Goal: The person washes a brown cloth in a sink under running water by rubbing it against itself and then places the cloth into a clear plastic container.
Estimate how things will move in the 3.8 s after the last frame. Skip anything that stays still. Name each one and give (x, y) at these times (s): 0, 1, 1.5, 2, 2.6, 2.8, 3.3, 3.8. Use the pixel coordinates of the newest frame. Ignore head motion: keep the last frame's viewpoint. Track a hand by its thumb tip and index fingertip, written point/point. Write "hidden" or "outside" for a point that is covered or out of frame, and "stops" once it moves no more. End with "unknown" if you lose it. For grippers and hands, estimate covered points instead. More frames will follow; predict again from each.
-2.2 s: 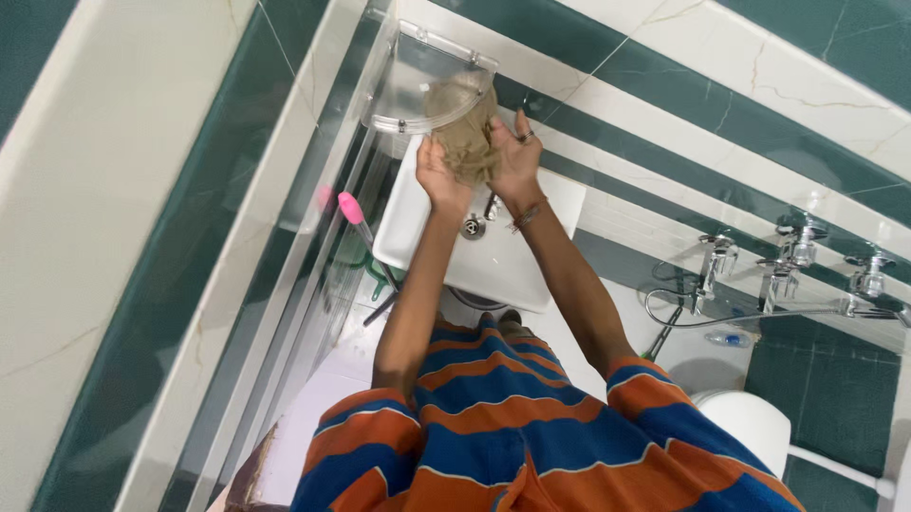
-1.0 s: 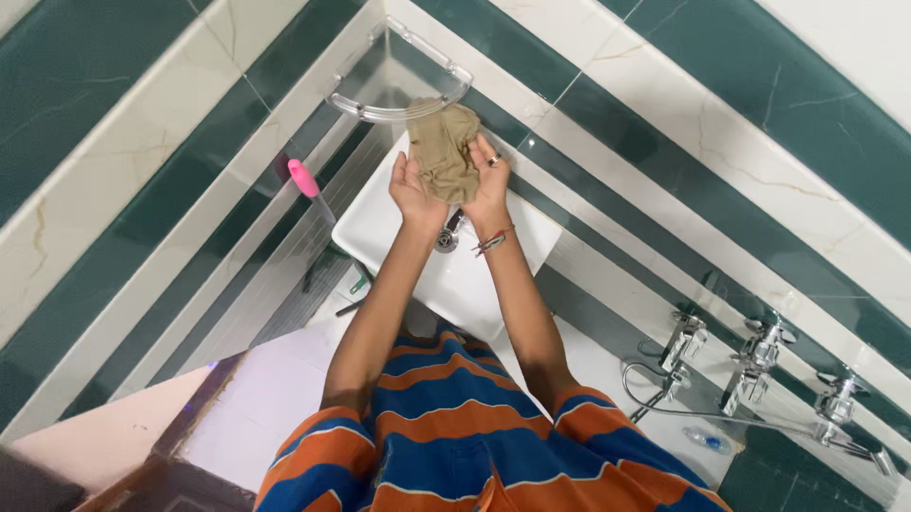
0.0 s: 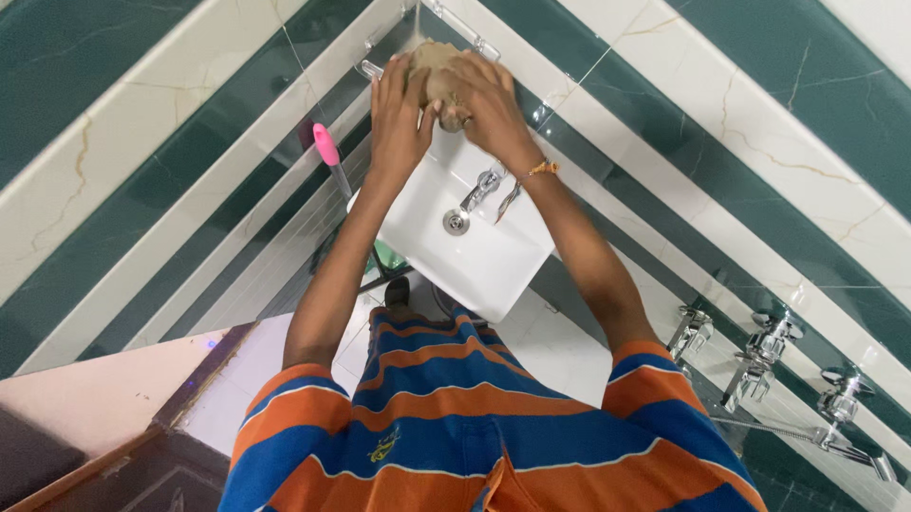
brown cloth: (438, 78) (456, 83) (465, 75) (480, 87) (489, 92) (469, 98) (469, 107) (450, 90)
left hand: (433, 103)/(423, 67) (438, 99)/(442, 61) (448, 74)/(442, 72) (442, 73)/(449, 70) (482, 85)/(465, 81) (469, 97)/(439, 86) (445, 70)/(457, 57) (430, 83)/(448, 63)
right hand: (455, 113)/(438, 73) (472, 88)/(456, 70) (482, 61)/(465, 48) (493, 66)/(481, 54) (505, 83)/(491, 64) (490, 100)/(477, 75) (466, 79)/(464, 68) (465, 100)/(457, 74)

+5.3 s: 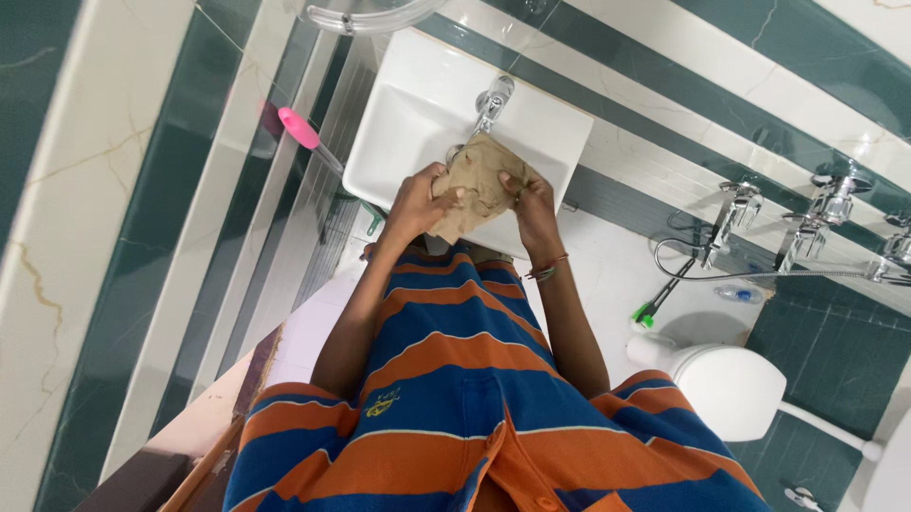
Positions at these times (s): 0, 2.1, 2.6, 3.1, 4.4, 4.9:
brown cloth: (475, 185) hidden (487, 136) (467, 145) (374, 181) (400, 189)

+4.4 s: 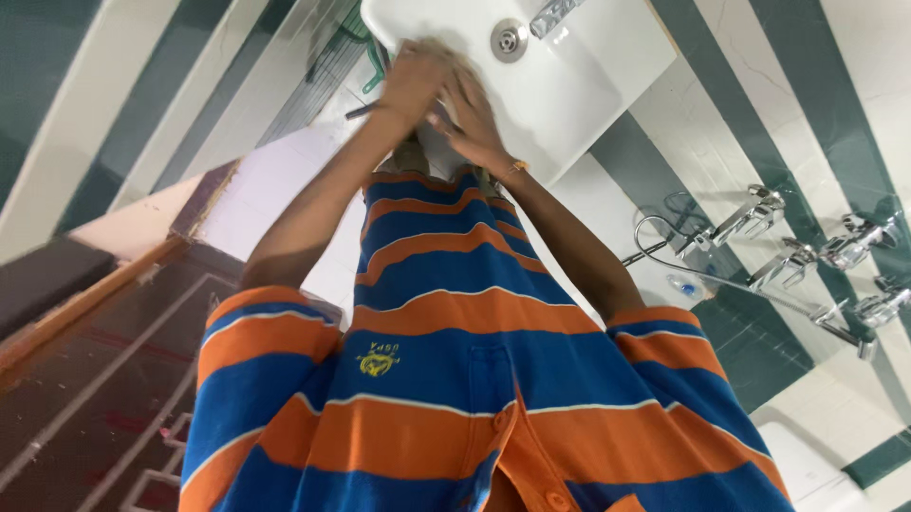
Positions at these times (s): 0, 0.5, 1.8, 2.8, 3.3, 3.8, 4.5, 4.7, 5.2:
brown cloth: (447, 74) (474, 98) (501, 102) (471, 107) (354, 14) (465, 109) (374, 22) (393, 44) (440, 99)
left hand: (431, 89)/(444, 73) (466, 139)/(477, 110) (497, 143)/(484, 138) (460, 147)/(456, 143) (357, 12)/(306, 0) (454, 90)/(412, 100) outside/(317, 0) (423, 54)/(385, 23) (471, 127)/(458, 89)
right hand: (430, 116)/(447, 70) (479, 133)/(481, 102) (507, 143)/(497, 117) (471, 146)/(466, 111) (383, 68)/(372, 21) (475, 163)/(467, 114) (406, 81)/(390, 18) (441, 126)/(430, 70) (458, 119)/(455, 85)

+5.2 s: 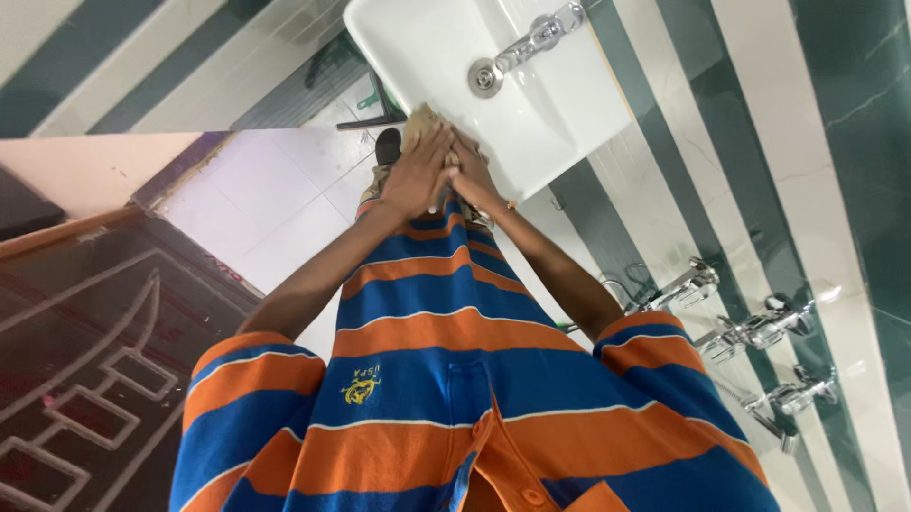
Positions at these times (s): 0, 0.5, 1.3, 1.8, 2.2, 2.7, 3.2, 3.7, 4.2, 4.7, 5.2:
brown cloth: (430, 132) (416, 81) (402, 44) (493, 153) (468, 81) (481, 114) (489, 101) (499, 116) (492, 83) (489, 97) (487, 113)
left hand: (455, 165)/(448, 127) (459, 102)/(434, 79) (405, 78)/(412, 53) (471, 188)/(475, 174) (451, 114)/(452, 108) (466, 158)/(471, 126) (477, 130)/(479, 121) (492, 138)/(496, 140) (483, 110)/(487, 109) (476, 123)/(483, 107) (472, 139)/(473, 119)
right hand: (445, 152)/(447, 121) (432, 103)/(430, 90) (419, 79)/(420, 63) (496, 189)/(484, 159) (475, 116)/(456, 90) (496, 147)/(477, 119) (498, 134)/(484, 112) (504, 152)/(495, 146) (503, 114)/(495, 106) (499, 126)/(494, 129) (493, 137)/(487, 129)

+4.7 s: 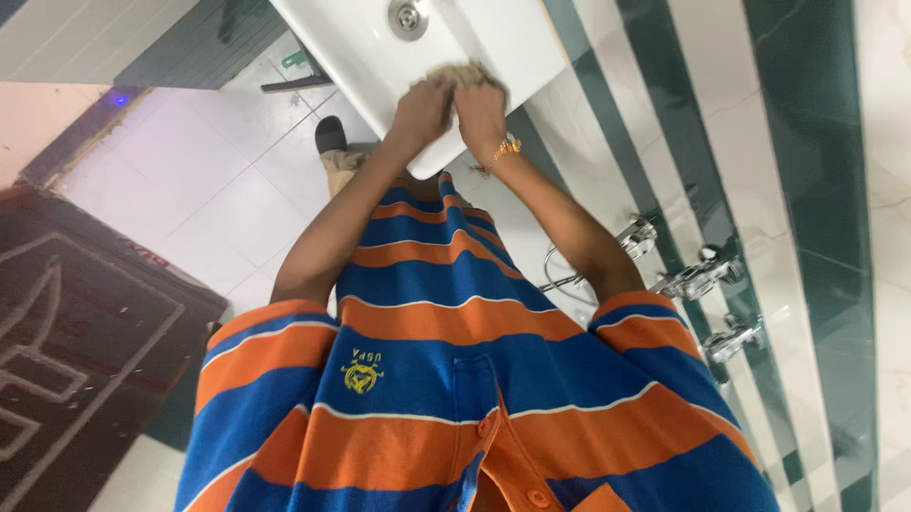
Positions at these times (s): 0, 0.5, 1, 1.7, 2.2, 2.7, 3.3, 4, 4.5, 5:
brown cloth: (457, 78) (455, 95) (438, 146) outside (414, 1) (428, 25) (330, 16) (425, 125) (499, 139) (484, 86)
left hand: (446, 105)/(451, 88) (441, 122)/(441, 102) (417, 141)/(420, 136) (388, 21)/outside (398, 9)/outside (407, 48)/(427, 17) (320, 45)/(322, 18) (413, 128)/(413, 127) (470, 158)/(474, 136) (479, 135)/(453, 94)
right hand: (469, 108)/(463, 111) (463, 119)/(456, 110) (441, 163)/(439, 148) (410, 51)/(414, 14) (408, 34)/(420, 4) (428, 62)/(440, 33) (348, 60)/(348, 50) (432, 137)/(429, 123) (506, 161)/(498, 148) (487, 142)/(508, 89)

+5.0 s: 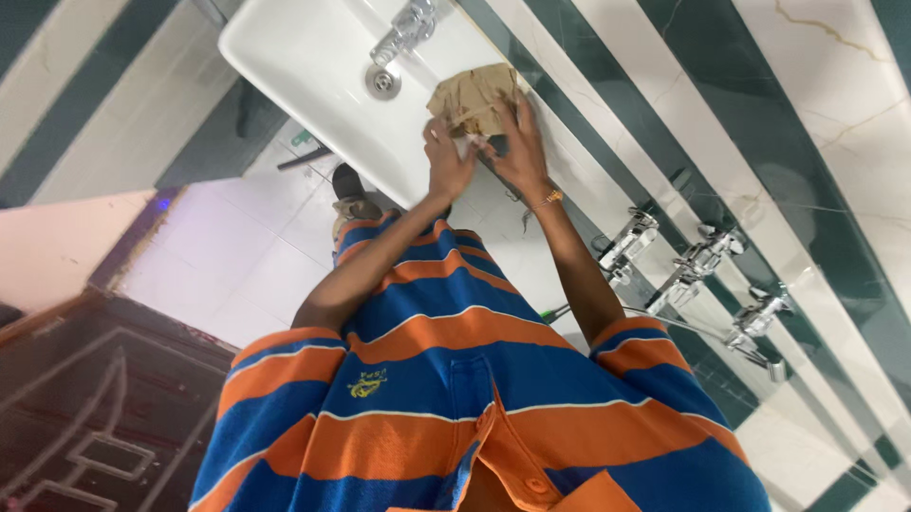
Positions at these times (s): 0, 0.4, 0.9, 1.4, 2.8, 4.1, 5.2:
brown cloth: (473, 100) (451, 63) (482, 92) (475, 64) (416, 83) outside (401, 11)
left hand: (476, 145)/(446, 112) (452, 100)/(432, 71) (475, 127)/(457, 103) (462, 87)/(445, 79) (398, 77)/(391, 65) outside (390, 82)/(381, 56)
right hand: (484, 149)/(494, 97) (449, 92)/(447, 45) (469, 120)/(468, 76) (466, 85)/(464, 43) (411, 95)/(428, 69) outside (383, 45)/outside

